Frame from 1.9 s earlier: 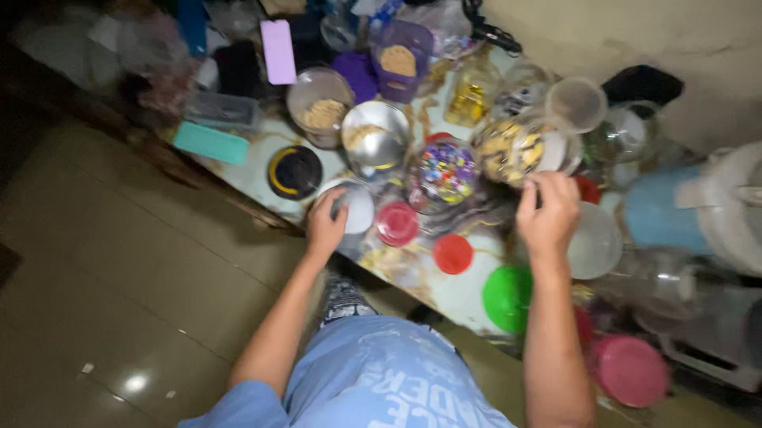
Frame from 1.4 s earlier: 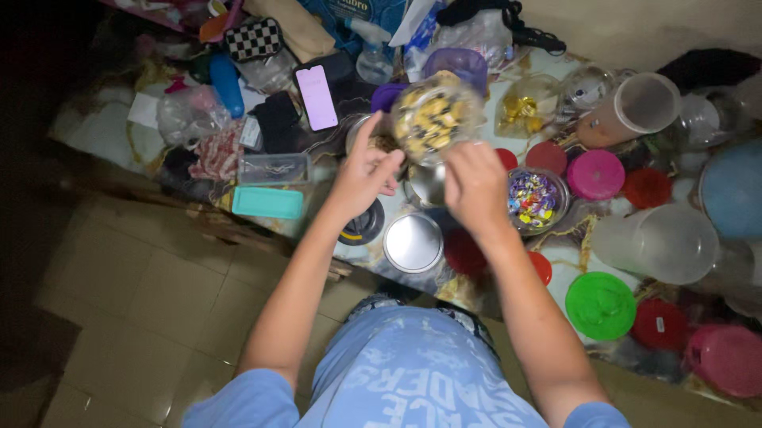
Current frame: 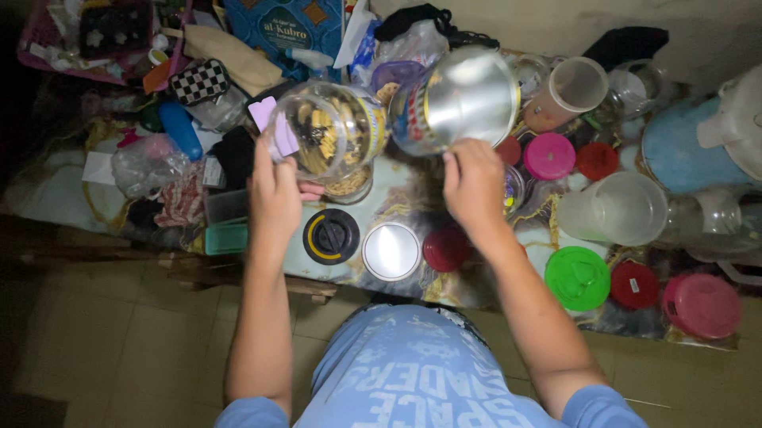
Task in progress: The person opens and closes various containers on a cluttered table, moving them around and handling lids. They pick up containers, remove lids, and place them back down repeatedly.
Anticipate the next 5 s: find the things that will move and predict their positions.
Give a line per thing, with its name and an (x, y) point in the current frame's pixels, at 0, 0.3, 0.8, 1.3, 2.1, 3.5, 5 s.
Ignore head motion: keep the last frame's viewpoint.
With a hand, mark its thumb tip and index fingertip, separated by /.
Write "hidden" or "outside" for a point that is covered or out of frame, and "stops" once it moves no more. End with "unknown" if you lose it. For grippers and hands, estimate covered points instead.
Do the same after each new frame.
clear jar of yellow and black snacks: (330, 128) (414, 165) (422, 181) (421, 181) (426, 172) stops
blue metal wafer tin: (458, 102) (594, 84) (627, 159) (580, 179) (560, 187) stops
round silver tin lid: (392, 252) (392, 252) (392, 252) (392, 252) (399, 240) (416, 257) (534, 260)
small orange-red lid: (511, 251) (511, 251) (511, 251) (511, 251) (511, 250) (455, 235) (389, 234)
left hand: (287, 159)/(283, 126) (382, 177)/(374, 144) (407, 188)/(396, 163) (411, 185)/(395, 164) (412, 267)/(408, 239) (416, 293)/(419, 283) (372, 256)/(369, 225)
right hand: (448, 155)/(453, 154) (575, 150)/(582, 143) (617, 207)/(622, 201) (574, 218)/(575, 212) (498, 268)/(516, 238) (445, 248)/(443, 234) (471, 228)/(471, 215)

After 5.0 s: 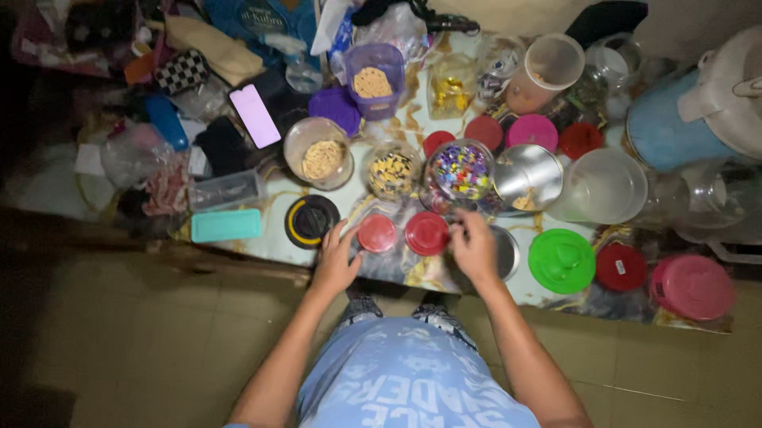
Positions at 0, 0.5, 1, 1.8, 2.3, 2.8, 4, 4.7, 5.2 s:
small orange-red lid: (377, 233) (415, 229) stops
glossy crimson lid: (427, 233) (454, 234) stops
clear jar of colorful candies: (460, 174) (484, 176) (485, 170) (500, 178) (604, 246) (676, 274) (646, 252) (640, 233) (649, 189)
empty translucent round tub: (600, 187) (600, 187) (600, 187) (600, 187) (600, 187) (600, 187) (512, 130) (464, 153) (466, 160)
left hand: (360, 256)/(356, 225) (391, 223)/(396, 194) (429, 223)/(432, 196) (442, 226)/(450, 200) (477, 242)/(490, 219) (609, 255)/(631, 232) (542, 192)/(541, 185) (478, 192)/(479, 191) (478, 201)/(478, 204)
right hand: (457, 226)/(457, 212) (470, 206)/(496, 185) (478, 201)/(505, 182) (499, 207)/(523, 205) (616, 272)/(642, 279) (697, 306)/(721, 309) (673, 291)/(700, 290) (658, 263)/(687, 266) (659, 213)/(688, 218)

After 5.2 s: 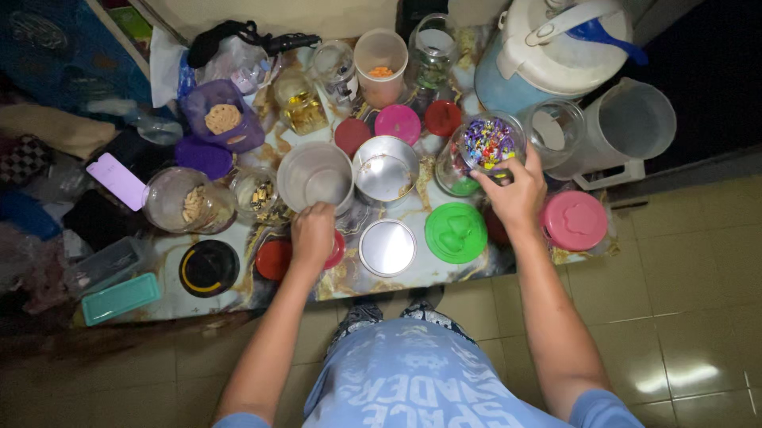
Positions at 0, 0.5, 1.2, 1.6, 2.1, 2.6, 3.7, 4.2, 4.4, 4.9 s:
glossy crimson lid: (335, 248) (335, 248) (335, 248) (325, 248) (324, 252) (322, 253) (255, 295) (287, 279) (349, 255) (467, 223)
round green lid: (456, 232) (456, 232) (456, 232) (449, 231) (451, 234) (451, 234) (318, 268) (328, 258) stops
left hand: (328, 215)/(330, 217) (331, 225)/(334, 223) (333, 229)/(333, 219) (346, 268)/(322, 233) (344, 270)/(325, 236) (342, 272)/(324, 238) (279, 307)/(251, 279) (308, 297)/(288, 261) (363, 282)/(354, 239) (469, 249)/(478, 214)
right hand: (474, 173)/(498, 169) (466, 176)/(487, 170) (472, 197)/(500, 177) (441, 264)/(457, 218) (441, 266)/(447, 221) (436, 272)/(438, 217) (316, 308)/(295, 266) (338, 279)/(334, 248) (410, 262)/(413, 238) (498, 260)/(505, 240)

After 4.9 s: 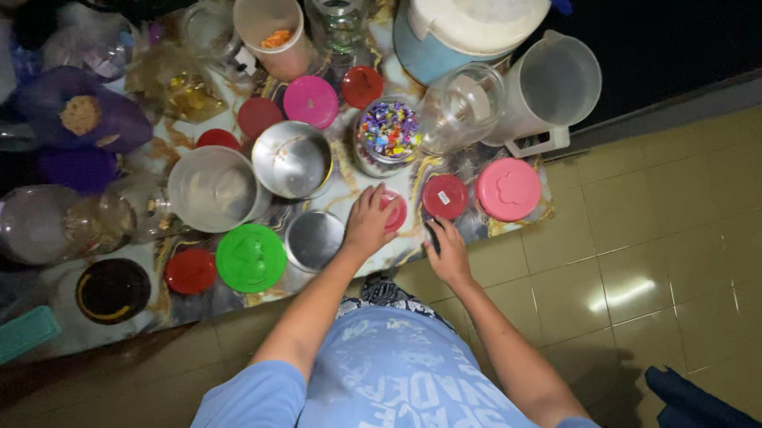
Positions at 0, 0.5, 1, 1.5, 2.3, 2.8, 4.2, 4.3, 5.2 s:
blue metal wafer tin: (292, 160) (292, 160) (285, 169) (295, 146) (204, 165) (170, 178) (183, 202) (176, 201) (177, 205)
round silver tin lid: (316, 240) (316, 240) (316, 240) (316, 240) (316, 240) (316, 240) (316, 240) (316, 240) (301, 251)
glossy crimson lid: (388, 210) (376, 218) (353, 221) stops
empty translucent round tub: (215, 189) (215, 189) (206, 201) (215, 198) (318, 154) (280, 179) stops
left hand: (395, 237)/(399, 199) (350, 258)/(340, 222) (214, 268)/(197, 246) (217, 249)/(222, 236) (313, 207)/(311, 191) (241, 286)/(232, 262) (257, 306)/(231, 260) (258, 305)/(233, 260) (268, 296)/(247, 253)
right hand: (426, 244)/(431, 222) (387, 248)/(381, 227) (300, 216)/(300, 190) (299, 204)/(307, 192) (230, 224)/(235, 207) (198, 220)/(213, 213) (223, 234)/(224, 218) (223, 237)/(221, 215) (310, 285)/(311, 277)

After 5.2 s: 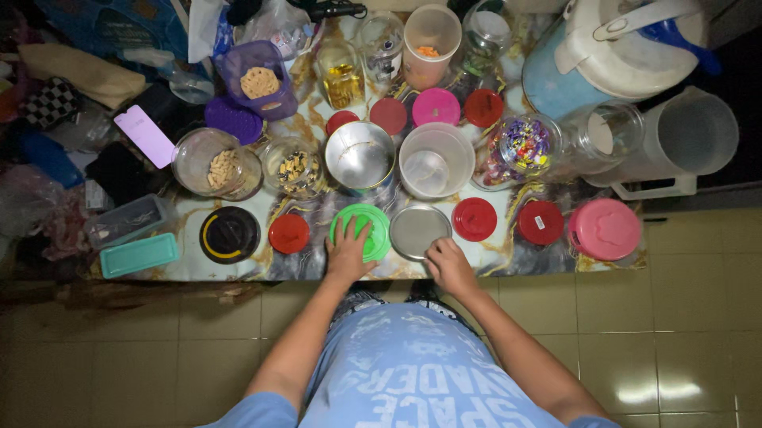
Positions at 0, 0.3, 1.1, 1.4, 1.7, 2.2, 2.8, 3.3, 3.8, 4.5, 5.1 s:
clear jar of yellow and black snacks: (293, 168) (293, 168) (293, 168) (293, 168) (293, 168) (293, 168) (293, 168) (297, 177) (287, 126) (223, 176) (236, 188)
round silver tin lid: (420, 232) (402, 223) (339, 236) (356, 238) (371, 232) (378, 234) stops
round green lid: (360, 232) (372, 242) (394, 240) (423, 242) (441, 242) (430, 245) (449, 248) stops
clear jar of beige snacks: (217, 164) (217, 164) (217, 164) (217, 164) (217, 164) (217, 164) (217, 164) (221, 176) (236, 183) (305, 167) (307, 174)
black lid with yellow ring: (229, 234) (229, 234) (229, 234) (229, 234) (229, 234) (229, 234) (229, 234) (229, 234) (229, 234) (229, 234) (216, 250)
left hand: (376, 266)/(370, 221) (375, 254)/(369, 225) (315, 239)/(311, 228) (336, 238)/(328, 226) (354, 235)/(344, 220) (331, 253)/(315, 236) (235, 235)/(218, 212) (221, 220)/(219, 203) (231, 221)/(236, 213) (291, 229)/(289, 210) (221, 269)/(195, 243)
right hand: (425, 263)/(429, 256) (416, 257)/(420, 250) (381, 282)/(371, 242) (407, 275)/(403, 238) (425, 276)/(424, 240) (415, 275)/(415, 246) (322, 241)/(317, 215) (291, 204)/(294, 192) (287, 159)/(287, 153) (227, 197)/(224, 188) (234, 216)/(223, 200)

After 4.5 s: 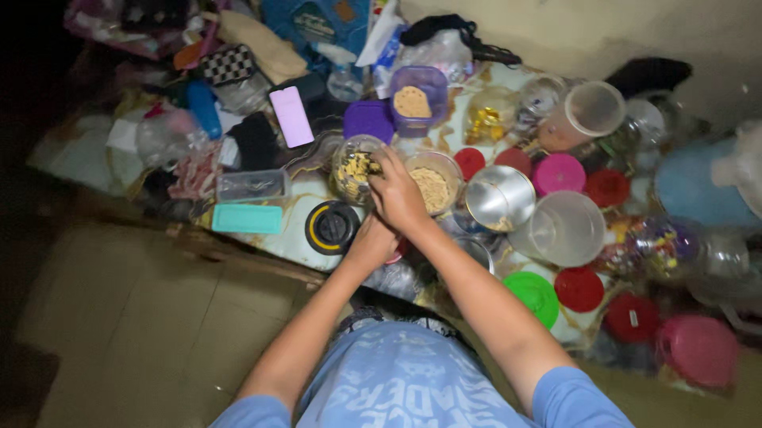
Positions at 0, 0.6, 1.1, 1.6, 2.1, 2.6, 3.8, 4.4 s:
small orange-red lid: (394, 252) (394, 252) (376, 247) (391, 249) (412, 254) (420, 255) stops
black lid with yellow ring: (332, 227) (323, 229) (321, 232) (343, 234) (361, 238) (369, 239) stops
clear jar of green candies: (641, 126) (641, 126) (641, 126) (641, 126) (641, 126) (641, 126) (657, 138) (695, 93)
left hand: (399, 235)/(404, 219) (326, 248)/(316, 219) (313, 229)/(314, 198) (331, 261)/(343, 217) (359, 265)/(359, 224) (379, 235)/(384, 208) (601, 190)/(617, 163) (509, 188)/(517, 160)
right hand: (372, 192)/(373, 183) (363, 208)/(360, 191) (351, 268)/(367, 238) (374, 258)/(389, 230) (397, 269)/(412, 235) (414, 248)/(430, 226) (632, 163)/(639, 155) (671, 139)/(679, 133)

